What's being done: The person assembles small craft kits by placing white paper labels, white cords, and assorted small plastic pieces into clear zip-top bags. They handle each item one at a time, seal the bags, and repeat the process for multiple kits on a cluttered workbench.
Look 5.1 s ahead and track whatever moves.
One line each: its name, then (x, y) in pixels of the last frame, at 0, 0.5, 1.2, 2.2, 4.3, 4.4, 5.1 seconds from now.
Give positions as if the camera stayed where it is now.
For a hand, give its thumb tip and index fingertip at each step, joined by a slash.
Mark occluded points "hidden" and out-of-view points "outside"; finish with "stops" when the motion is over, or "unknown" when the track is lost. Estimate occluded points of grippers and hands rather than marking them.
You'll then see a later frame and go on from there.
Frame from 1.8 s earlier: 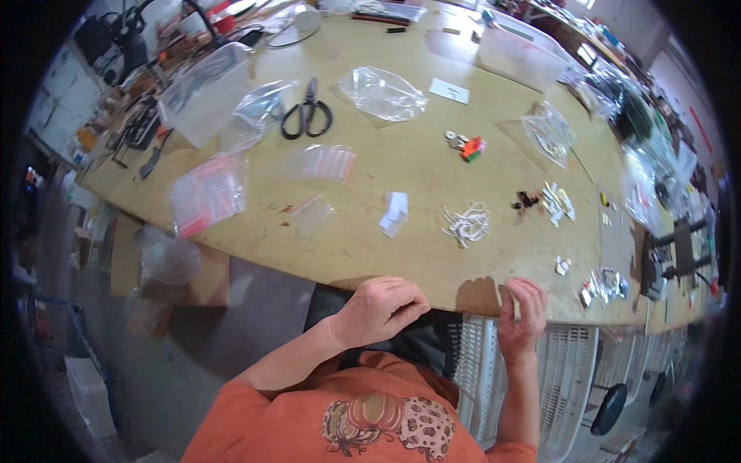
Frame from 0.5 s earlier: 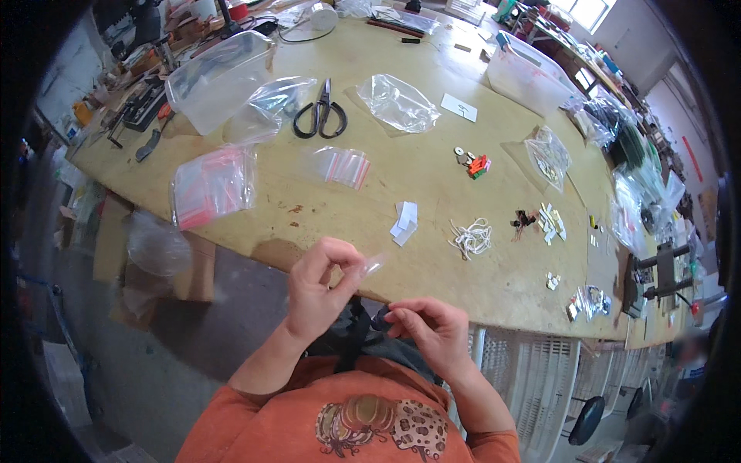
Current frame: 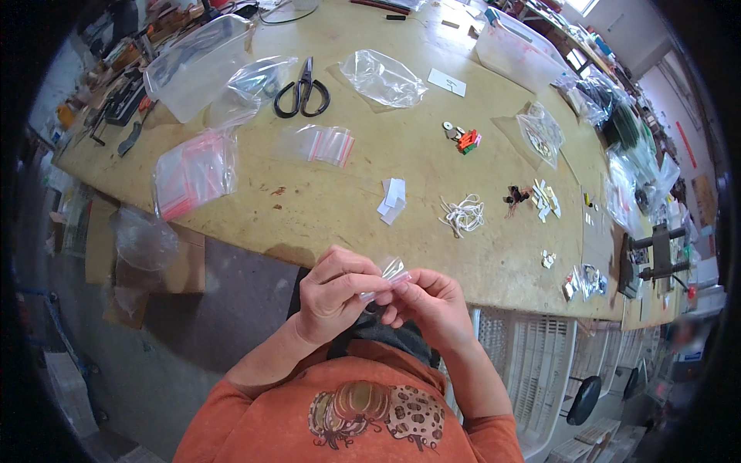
small clear zip bag: (388, 275) (391, 277) (396, 296) (369, 268) (398, 271) (398, 271) (403, 275)
white paper label: (391, 212) (391, 212) (391, 212) (390, 211) (397, 273) (397, 273) (410, 277)
left hand: (376, 285)/(384, 283) (367, 276)/(378, 266) (382, 300)/(383, 299) (366, 286)/(358, 285) (387, 293)/(384, 289) (387, 295)/(385, 289) (386, 285)/(380, 280)
right hand: (401, 282)/(387, 286) (403, 281)/(399, 285) (392, 298)/(397, 304) (398, 216)/(408, 215) (424, 289)/(414, 269) (423, 291)/(410, 272) (462, 243)/(467, 238)

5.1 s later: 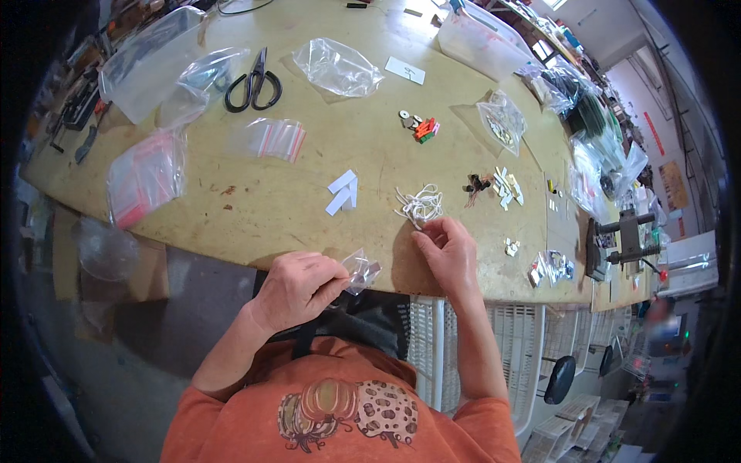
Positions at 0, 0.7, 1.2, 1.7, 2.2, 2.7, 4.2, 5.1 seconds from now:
small clear zip bag: (360, 272) (367, 272) (377, 286) (378, 271) (380, 272) (379, 266) (393, 291) (390, 274)
short white cord: (417, 223) (364, 270) hidden hidden hidden hidden hidden hidden
left hand: (344, 284)/(337, 279) (359, 294)/(358, 289) (362, 306)/(363, 302) (365, 283)/(359, 279) (366, 287)/(361, 282) (364, 280)/(359, 276) (389, 306)/(380, 306) (380, 290)/(375, 287)
right hand: (420, 235)/(426, 230) (385, 286)/(380, 271) (380, 301)/(375, 289) (418, 143)/(418, 136) (445, 133)/(445, 129) (437, 158)/(442, 152) (401, 301)/(398, 294) (489, 183)/(489, 183)

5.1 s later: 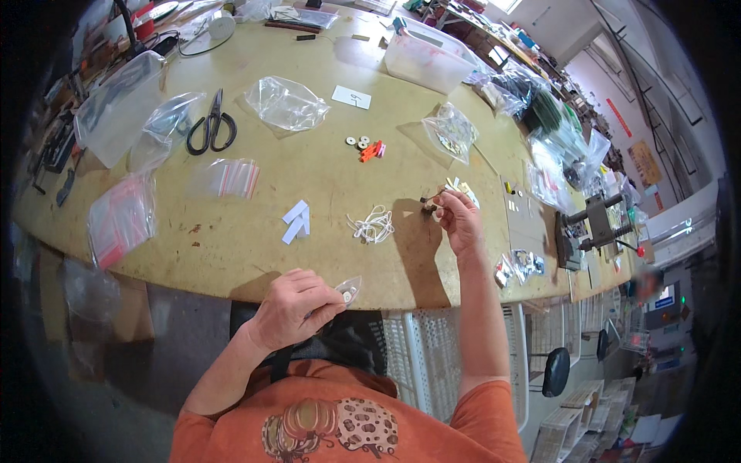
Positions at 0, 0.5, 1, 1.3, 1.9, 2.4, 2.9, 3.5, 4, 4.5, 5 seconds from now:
black component with copper leads: (426, 200) (441, 192) (382, 267) (353, 289) hidden hidden hidden hidden hidden hidden hidden
small white plastic piece: hidden hidden hidden hidden hidden (466, 247) (452, 242) (429, 233) (349, 294) hidden hidden
left hand: (341, 308)/(334, 306) (341, 308)/(335, 305) (343, 303)/(329, 306) (342, 310)/(339, 309) (343, 313)/(339, 310) (338, 300)/(332, 299) (340, 304)/(335, 300) (344, 303)/(340, 298) (341, 313)/(338, 309) (328, 293)/(325, 290) (328, 300)/(325, 297)
right hand: (442, 195)/(442, 195) (446, 193)/(445, 188) (382, 280)/(381, 264) (357, 299)/(352, 284) (405, 298)/(401, 284) (466, 248)/(468, 245) (454, 213)/(459, 207) (433, 236)/(440, 233) (366, 311)/(356, 302) (400, 278)/(396, 270) (464, 213)/(465, 213)

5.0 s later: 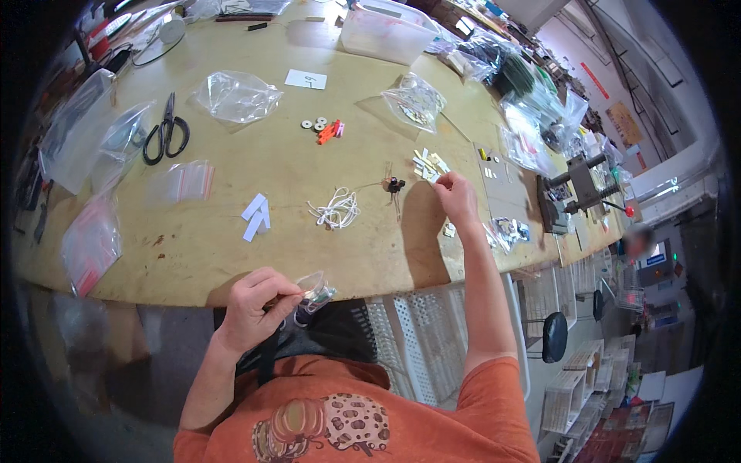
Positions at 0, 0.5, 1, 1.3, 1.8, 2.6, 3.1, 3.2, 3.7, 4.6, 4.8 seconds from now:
small clear zip bag: (314, 293) (314, 294) (315, 295) (317, 305) (316, 298) (310, 310) (495, 241) (490, 240) (485, 245) stops
small clear zip bag: hidden hidden hidden hidden hidden hidden hidden hidden hidden (233, 285) (251, 303)
pale yellow plastic piece: (434, 181) (416, 191) (356, 243) (315, 300) (307, 299) hidden hidden hidden hidden hidden hidden
left hand: (298, 296)/(294, 294) (304, 300)/(298, 298) (307, 307)/(303, 303) (311, 313)/(305, 310) (295, 297)/(296, 285) (294, 303)/(291, 306) (303, 302)/(299, 304) (291, 298)/(287, 298) (174, 211)/(167, 186) (218, 286)/(209, 287) (236, 294)/(227, 294)
right hand: (436, 185)/(438, 185) (423, 197)/(419, 188) (371, 244)/(365, 238) (338, 305)/(324, 298) (335, 289)/(333, 282) (315, 306)/(315, 299) (492, 236)/(492, 232) (492, 234)/(493, 234) (457, 231)/(456, 224) (264, 288)/(260, 288) (261, 301)/(256, 304)

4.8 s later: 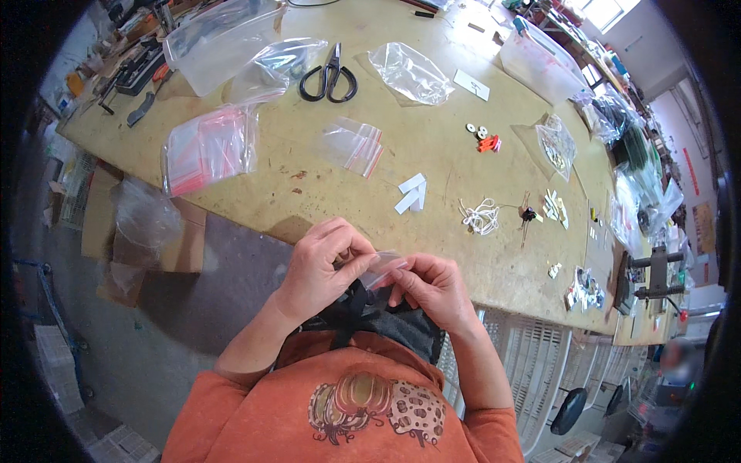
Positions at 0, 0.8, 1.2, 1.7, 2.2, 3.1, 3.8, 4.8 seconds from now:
small clear zip bag: (381, 270) (396, 253) (398, 261) (369, 222) (371, 223) (391, 228) (420, 273) (436, 269)
white paper label: (408, 201) (408, 201) (408, 201) (408, 205) (403, 205) (443, 210) (418, 287) (439, 269)
left hand: (368, 256)/(361, 253) (385, 267)/(385, 266) (381, 275)/(382, 273) (363, 241)/(361, 240) (365, 243)/(362, 239) (381, 249)/(376, 245) (398, 284)/(396, 283) (420, 274)/(418, 271)
right hand: (393, 271)/(383, 273) (396, 278)/(404, 288) (412, 248)/(411, 266) (409, 208)/(422, 201) (410, 207)/(407, 195) (436, 210)/(434, 202) (413, 291)/(413, 274) (489, 143)/(483, 131)

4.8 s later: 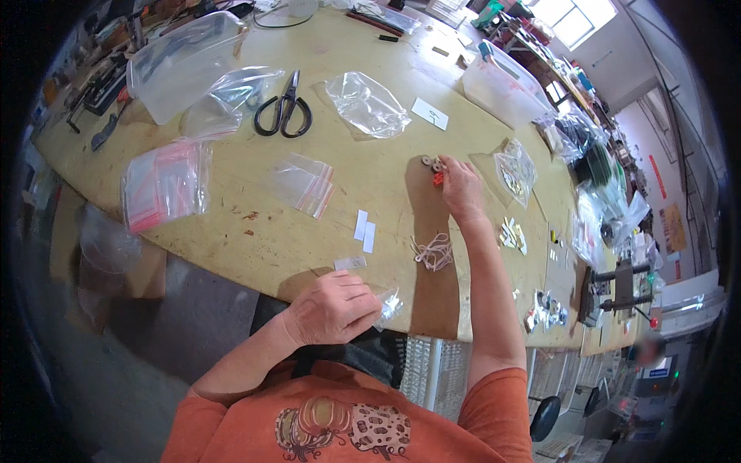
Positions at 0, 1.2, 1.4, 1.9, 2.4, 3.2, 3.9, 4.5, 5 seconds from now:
small clear zip bag: (388, 307) (388, 290) (389, 289) (388, 304) (396, 327) (391, 317) (403, 324) (403, 316) (402, 316)
white paper label: (390, 308) (387, 293) hidden hidden hidden hidden hidden hidden hidden
orange plastic piece: (439, 179) (435, 207) (403, 272) (384, 307) (397, 327) (391, 330) (401, 327) (409, 324) hidden
left hand: (373, 312)/(370, 310) (380, 304)/(374, 300) (373, 301)/(374, 298) (375, 316)/(372, 317) (380, 338)/(377, 336) (384, 319)/(379, 316) (391, 335)/(391, 333) (396, 325)/(391, 320) (393, 324)/(390, 320)
right hand: (445, 172)/(439, 160) (437, 206)/(439, 209) (407, 271)/(410, 265) (400, 306)/(406, 299) (416, 321)/(416, 310) (473, 245)/(471, 248) (404, 341)/(402, 327) (482, 253)/(484, 247) (496, 244)/(493, 243)

